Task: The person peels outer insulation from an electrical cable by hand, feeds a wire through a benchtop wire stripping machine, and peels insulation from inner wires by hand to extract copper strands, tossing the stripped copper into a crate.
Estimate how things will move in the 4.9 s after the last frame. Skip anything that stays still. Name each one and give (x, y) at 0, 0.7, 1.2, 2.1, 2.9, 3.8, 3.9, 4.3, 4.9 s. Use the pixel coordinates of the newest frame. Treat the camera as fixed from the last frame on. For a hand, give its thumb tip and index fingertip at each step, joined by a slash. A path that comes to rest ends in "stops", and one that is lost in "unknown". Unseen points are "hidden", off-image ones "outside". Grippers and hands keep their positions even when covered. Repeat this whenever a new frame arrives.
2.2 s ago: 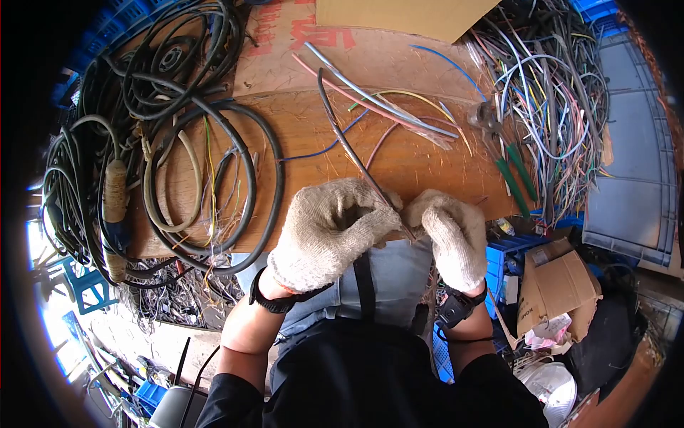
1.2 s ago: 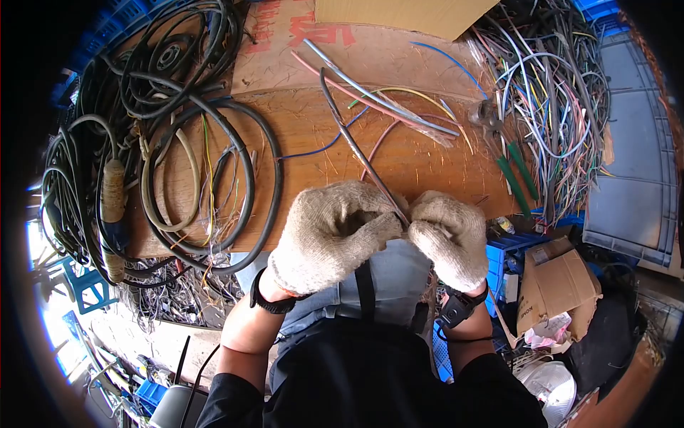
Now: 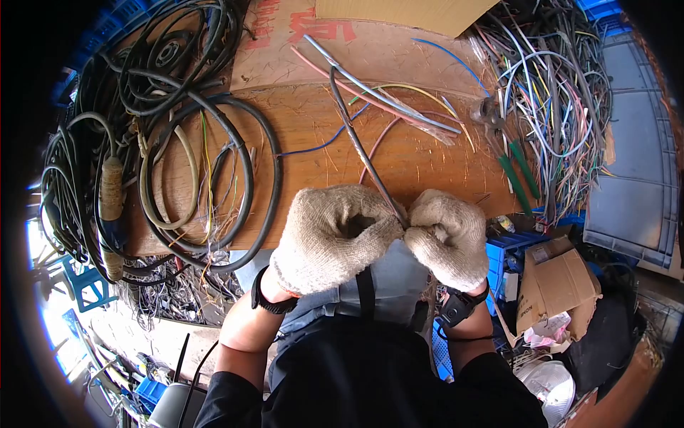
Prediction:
dark insulated wire with exposed copper: (362, 153) (365, 154) (366, 155) (365, 152) (352, 159) (348, 155) (345, 154) (336, 159) (335, 154)
left hand: (389, 233)/(392, 222) (389, 232)/(389, 230) (391, 234)/(391, 229) (392, 235)/(391, 227) (384, 236)/(382, 232) (388, 230)/(387, 224) (385, 219)/(385, 220) stops
right hand: (401, 236)/(409, 232) (400, 240)/(408, 236) (404, 245)/(406, 239) (406, 233)/(411, 225) (408, 226)/(401, 239) (406, 227)/(406, 217) (406, 225)/(400, 220) (406, 210)/(394, 225) (404, 213)/(392, 224)

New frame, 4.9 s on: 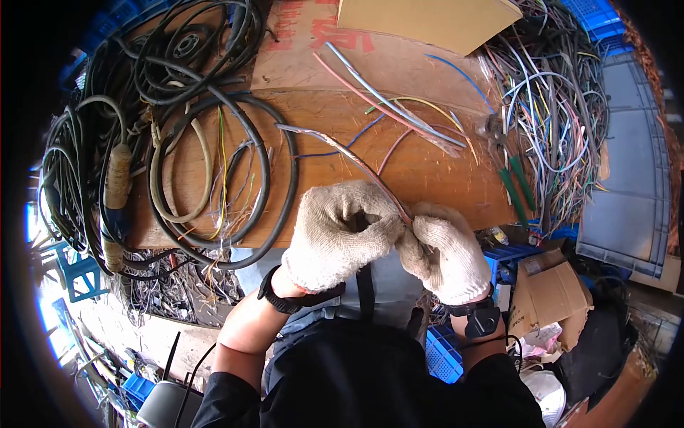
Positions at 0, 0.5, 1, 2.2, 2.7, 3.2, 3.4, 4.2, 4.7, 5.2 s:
dark insulated wire with exposed copper: (355, 159) (353, 163) (351, 167) (356, 164) (365, 149) (341, 179) (340, 179) (340, 167) stops
left hand: (396, 224)/(396, 225) (396, 220)/(397, 224) (393, 224)/(394, 232) (387, 210)/(388, 214) (397, 230)/(410, 218) (402, 227)/(407, 219) (403, 222)/(406, 214) (389, 214)/(394, 212) (401, 219)/(401, 223) (399, 214)/(401, 217)
right hand: (416, 218)/(404, 228) (417, 223)/(410, 230) (410, 232)/(411, 231) (439, 217)/(416, 229) (420, 227)/(419, 221) (416, 230)/(418, 220) (414, 228)/(419, 215) (445, 217)/(422, 216) (423, 231)/(420, 223) (418, 227)/(419, 215)

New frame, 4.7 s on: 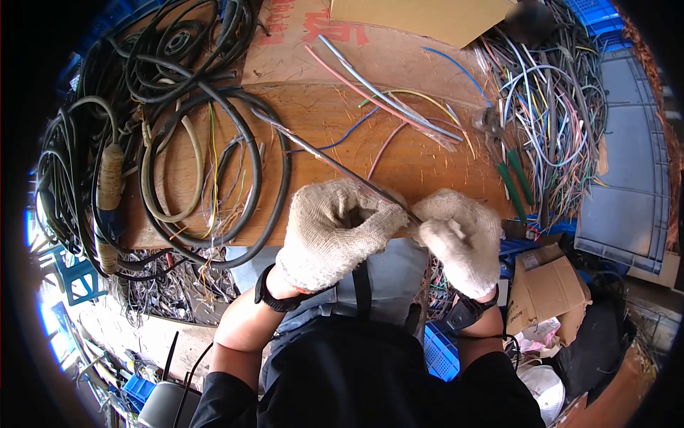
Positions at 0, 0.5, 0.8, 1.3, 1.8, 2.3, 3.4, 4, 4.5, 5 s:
dark insulated wire with exposed copper: (338, 165) (336, 164) (338, 162) (336, 165) (330, 174) (337, 184) (338, 152) (406, 191) (385, 191) (391, 197)
left hand: (396, 214)/(396, 219) (394, 209)/(396, 212) (394, 207)/(395, 210) (389, 210)/(392, 213) (392, 215)/(393, 214) (393, 213)/(388, 216) (358, 181)/(372, 178) (404, 268)/(409, 252) (384, 204)/(386, 218) (387, 204)/(387, 223)
right hand: (419, 226)/(416, 218) (414, 223)/(415, 210) (408, 220)/(419, 207) (412, 222)/(410, 218) (412, 232)/(408, 226) (419, 224)/(443, 167) (410, 249)/(413, 240) (409, 219)/(409, 218) (398, 247)/(403, 243) (401, 241)/(402, 242)

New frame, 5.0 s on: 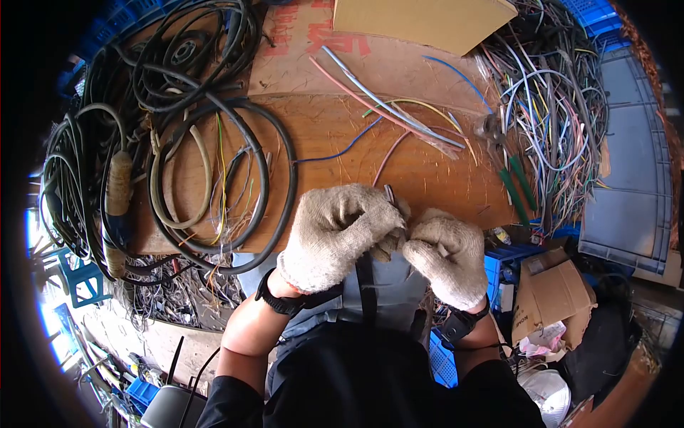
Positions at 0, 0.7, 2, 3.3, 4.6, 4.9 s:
dark insulated wire with exposed copper: (394, 205) (411, 217) (409, 221) (401, 223) stops
left hand: (390, 212)/(391, 231) (399, 229)/(405, 230) (406, 240)/(403, 234) (395, 239)/(399, 237) (400, 237)/(400, 239) (399, 234)/(399, 239)
right hand: (404, 247)/(406, 248) (412, 241)/(414, 240) (411, 240)/(421, 234) (412, 243)/(414, 237) (417, 237)/(418, 235) (416, 232)/(414, 235)

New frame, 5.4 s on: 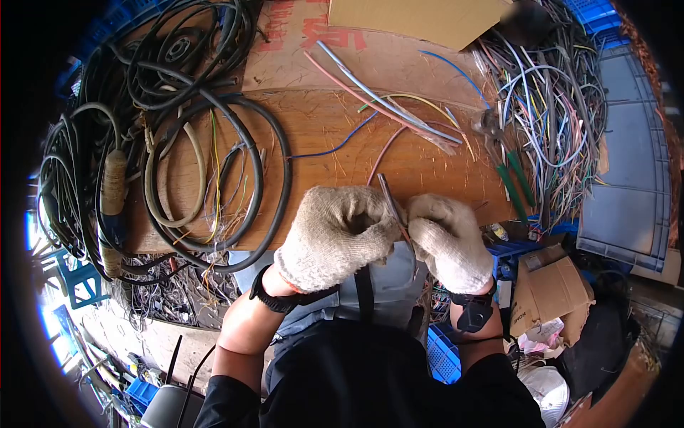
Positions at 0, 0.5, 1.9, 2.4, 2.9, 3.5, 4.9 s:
left hand: (389, 224)/(392, 233) (396, 227)/(395, 232) (400, 229)/(390, 240) (405, 232)/(399, 234) (398, 234)/(398, 239) (400, 233)/(393, 241) (398, 227)/(394, 237)
right hand: (409, 227)/(406, 235) (416, 226)/(416, 222) (410, 215)/(409, 214) (415, 217)/(421, 210) (409, 217)/(412, 213) (414, 215)/(417, 219) (411, 215)/(405, 215)

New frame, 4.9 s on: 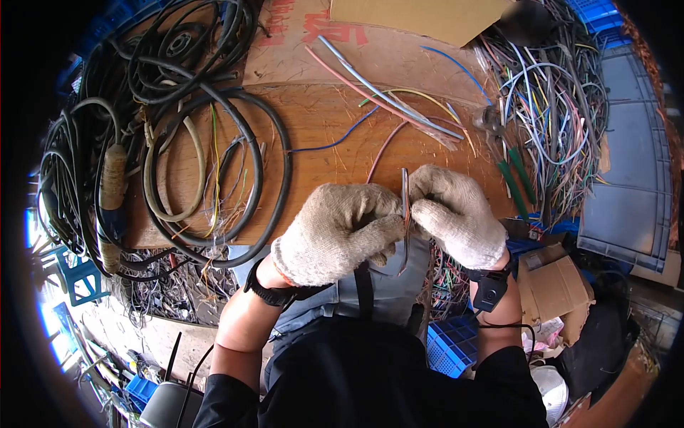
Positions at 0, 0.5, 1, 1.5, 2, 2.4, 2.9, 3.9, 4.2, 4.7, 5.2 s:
dark insulated wire with exposed copper: (407, 221) (403, 204) (406, 218) (398, 197) (404, 201) (402, 204) (389, 184) (377, 187) (375, 181) stops
left hand: (398, 222)/(394, 232) (405, 216)/(397, 227) (402, 224)/(393, 236) (389, 194)/(394, 202) (392, 204)/(395, 207) (392, 201)/(397, 209) (374, 181)/(381, 188) (386, 199)/(387, 181) (376, 190)/(383, 176) (364, 178)/(379, 168) (359, 178)/(378, 166)
right hand: (412, 209)/(406, 210) (408, 211)/(412, 204) (407, 214)/(408, 205) (415, 221)/(415, 211) (410, 220)/(415, 215) (411, 220)/(411, 215) (408, 222)/(410, 210) (423, 215)/(413, 208) (409, 226)/(408, 212) (395, 233)/(398, 210) (415, 209)/(412, 187)

